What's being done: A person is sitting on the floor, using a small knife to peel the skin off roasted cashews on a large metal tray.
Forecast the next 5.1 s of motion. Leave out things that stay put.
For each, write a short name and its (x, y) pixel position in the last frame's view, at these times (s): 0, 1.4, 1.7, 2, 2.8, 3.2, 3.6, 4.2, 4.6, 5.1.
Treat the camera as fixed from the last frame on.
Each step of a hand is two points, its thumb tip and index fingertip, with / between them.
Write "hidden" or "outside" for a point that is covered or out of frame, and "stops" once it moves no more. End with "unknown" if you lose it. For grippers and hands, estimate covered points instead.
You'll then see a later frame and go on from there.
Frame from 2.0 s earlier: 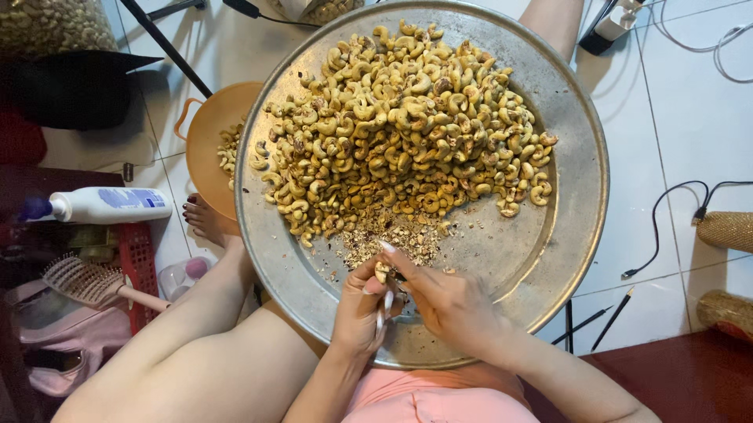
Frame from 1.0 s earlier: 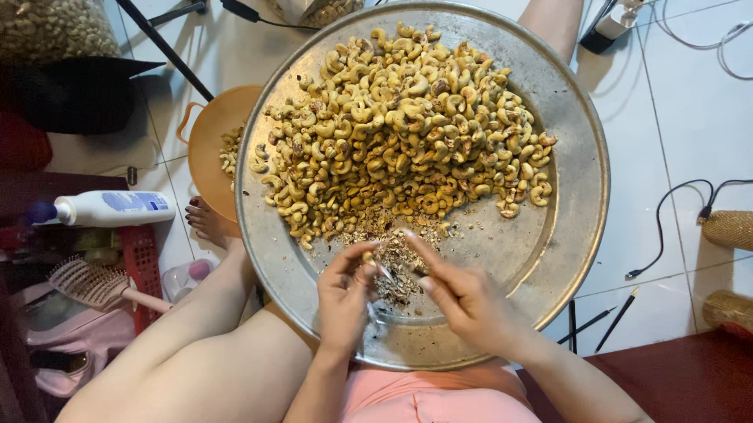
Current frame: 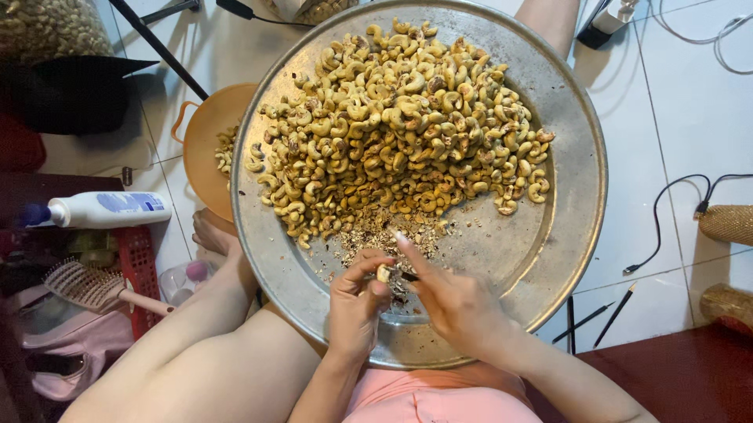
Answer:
left hand: (377, 286)/(393, 265) (375, 294)/(394, 277) (373, 292)/(394, 277) (359, 266)/(377, 258) (374, 281)/(395, 271) (374, 283)/(400, 272) (376, 284)/(399, 273) (399, 282)/(393, 262) (399, 280)/(394, 262) (374, 279)/(395, 263)
right hand: (415, 290)/(407, 245) (412, 301)/(387, 259) (411, 297)/(381, 259) (424, 292)/(403, 261) (413, 293)/(395, 245) (418, 293)/(397, 250) (416, 292)/(391, 256) (430, 293)/(390, 262) (434, 287)/(390, 261) (421, 295)/(403, 249)

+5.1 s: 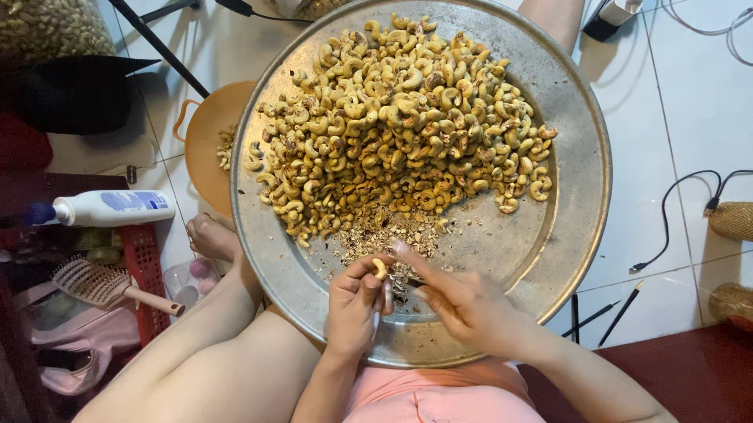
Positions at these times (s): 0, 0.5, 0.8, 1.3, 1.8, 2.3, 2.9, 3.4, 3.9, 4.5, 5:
small knife: (414, 283) (400, 284) (399, 284) (403, 285) (404, 280) (397, 284) stops
cashew nut: (380, 268) (377, 270) (375, 272) (379, 274) (381, 276) (374, 282) (370, 278) (367, 281) (365, 281) (370, 279) (371, 279)
left hand: (372, 279)/(394, 263) (375, 283)/(389, 267) (372, 283)/(388, 272) (376, 284)/(392, 270) (385, 286)/(395, 275) (377, 286)/(390, 278) (368, 284)/(386, 274) (369, 287)/(377, 281) (363, 289)/(374, 281) (373, 284)/(381, 276) (372, 280)/(386, 279)
right hand: (419, 296)/(401, 249) (405, 297)/(386, 257) (405, 296)/(386, 256) (410, 298)/(390, 256) (411, 295)/(389, 258) (404, 294)/(378, 260) (400, 299)/(379, 255) (396, 301)/(378, 262) (399, 301)/(377, 262) (402, 302)/(382, 262) (404, 297)/(380, 259)

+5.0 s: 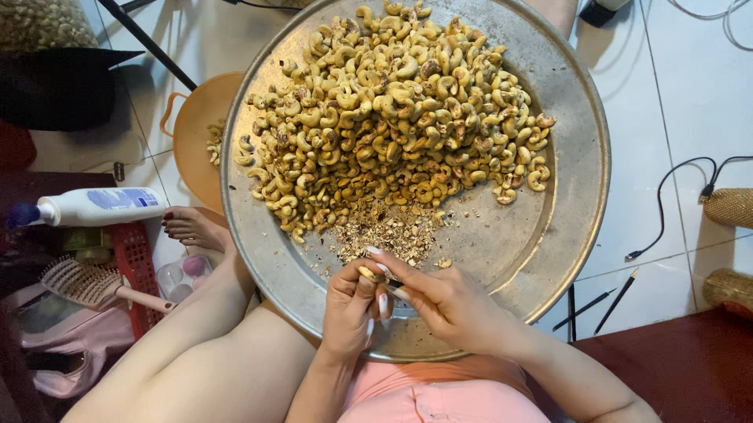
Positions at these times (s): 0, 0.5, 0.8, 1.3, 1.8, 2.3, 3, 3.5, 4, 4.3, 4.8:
small knife: (393, 283) (393, 278) (393, 284) (393, 282) (394, 284) (393, 282) (411, 277) (395, 288) (409, 274) (466, 256) (485, 248)
cashew nut: (368, 274) (370, 274) (366, 271) (368, 274) (367, 271) (366, 271) (360, 267) (374, 282) (374, 269) (358, 240) hidden
left hand: (370, 276)/(383, 274) (369, 278)/(386, 270) (367, 279)/(378, 270) (368, 279)/(382, 273) (370, 274)/(378, 267) (375, 277)/(375, 267) (354, 274)/(371, 257) (367, 291)/(385, 275) (364, 272)/(392, 260) (380, 215)/(390, 221) (424, 193)/(419, 190)
right hand: (402, 292)/(377, 254) (399, 290)/(375, 249) (400, 295)/(378, 254) (398, 293)/(377, 253) (404, 296)/(381, 255) (402, 294)/(378, 256) (415, 286)/(403, 231) (399, 293)/(380, 240) (415, 282)/(411, 243) (469, 269)/(472, 218) (486, 260)/(485, 213)

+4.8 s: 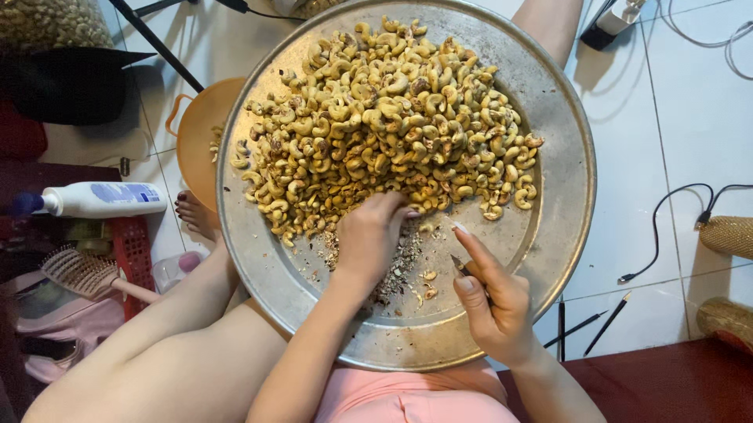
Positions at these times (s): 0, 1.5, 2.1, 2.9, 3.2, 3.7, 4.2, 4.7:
small knife: (460, 266) (374, 295) (377, 293) (377, 301) (377, 298) (387, 287) (403, 272) (379, 283)
cashew nut: hidden (367, 287) (368, 287) (356, 285) (363, 288) (360, 275) (354, 261) (350, 261)
left hand: (410, 207)/(406, 204) (360, 295)/(375, 276) (360, 295)/(377, 278) (352, 296)/(365, 275) (354, 295)/(371, 277) (363, 284)/(370, 267) (342, 267)/(373, 252) (346, 263)/(365, 249)
right hand: (460, 278)/(462, 231) (379, 310)/(359, 262) (381, 308)/(359, 262) (386, 311)/(366, 268) (384, 311)/(364, 266) (395, 295)/(387, 260) (405, 284)/(391, 239) (388, 298)/(381, 247)

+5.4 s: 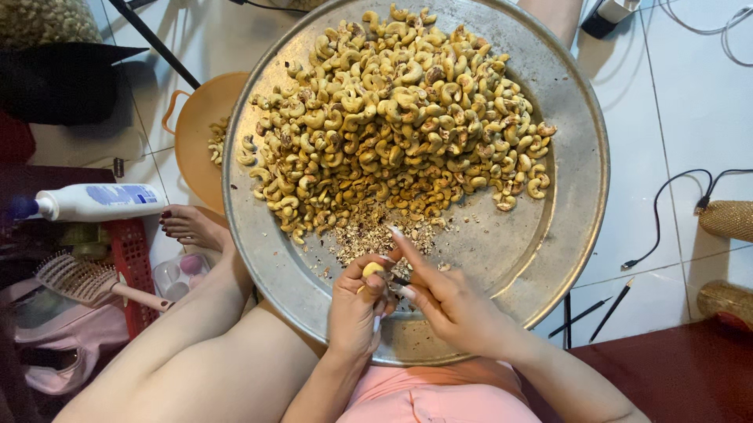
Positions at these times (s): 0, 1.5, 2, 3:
small knife: (399, 281) (486, 251) (408, 284) (391, 286)
cashew nut: hidden (424, 248) (391, 275) (377, 280)
left hand: (377, 277)/(383, 265) (427, 248)/(434, 239) (384, 275)/(395, 267) (378, 286)/(380, 270)
right hand: (406, 291)/(396, 233) (491, 265)/(495, 205) (415, 299)/(394, 246) (400, 298)/(391, 257)

